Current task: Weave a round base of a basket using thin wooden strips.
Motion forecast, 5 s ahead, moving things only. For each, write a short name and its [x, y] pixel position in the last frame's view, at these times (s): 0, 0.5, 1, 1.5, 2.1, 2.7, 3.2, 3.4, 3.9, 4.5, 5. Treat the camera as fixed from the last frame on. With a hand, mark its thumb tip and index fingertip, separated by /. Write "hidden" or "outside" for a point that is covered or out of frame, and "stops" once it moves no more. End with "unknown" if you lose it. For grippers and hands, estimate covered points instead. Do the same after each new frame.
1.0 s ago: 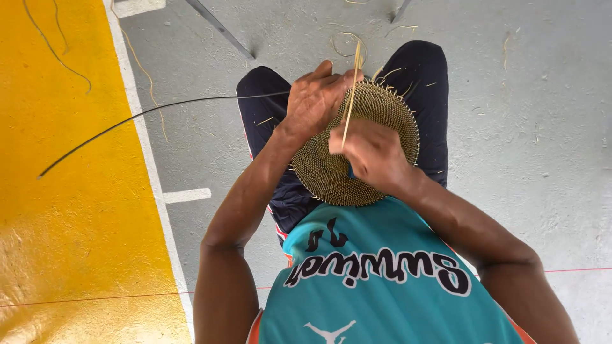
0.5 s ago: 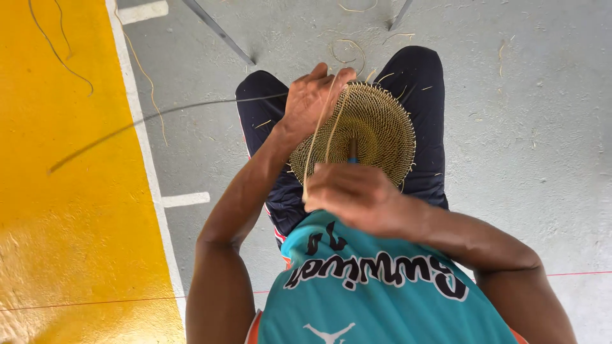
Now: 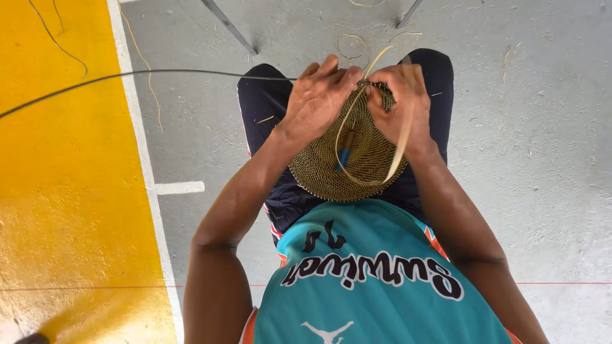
thin pale weaving strip: [394, 172] [431, 114] [409, 27] [365, 27] [358, 46] [318, 116] [357, 110] [375, 115] [370, 113] [366, 88] [338, 128]
long black strip: [143, 72] [145, 84] [146, 75] [148, 79] [141, 92] [138, 90] [146, 95] [149, 93] stops
left hand: [355, 86]/[355, 73] [355, 87]/[355, 77] [352, 90]/[367, 74] [353, 76]/[359, 65] [346, 70]/[352, 60] [345, 77]/[350, 68] [352, 88]/[362, 63] [351, 84]/[358, 66] [351, 83]/[356, 67] [356, 87]/[352, 74] [350, 86]/[347, 79]
right hand: [374, 92]/[375, 81] [371, 93]/[371, 86] [375, 65]/[379, 61] [363, 83]/[366, 78] [356, 116]/[358, 114] [316, 158]/[314, 154] [370, 60]/[375, 52] [371, 62]/[376, 56] [366, 67]/[370, 61] [352, 107]/[352, 99] [347, 172]/[340, 170]

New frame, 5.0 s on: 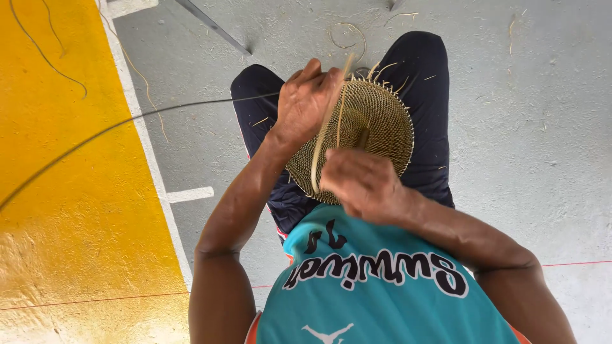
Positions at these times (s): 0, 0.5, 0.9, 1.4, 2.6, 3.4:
thin pale weaving strip: [323, 134] [369, 74] [371, 30] [333, 28] [308, 126] [376, 102]
long black strip: [142, 116] [159, 125] [140, 125] [152, 131] [161, 130] [144, 131]
left hand: [338, 86]/[334, 80] [329, 82]/[333, 77] [336, 85]/[337, 78] [335, 85]/[344, 73] [332, 85]/[342, 68] [328, 83]/[335, 61]
right hand: [337, 176]/[329, 176] [367, 116]/[371, 99] [355, 69]/[352, 74] [362, 74]/[363, 69] [320, 163]/[315, 166] [347, 56]/[346, 51]

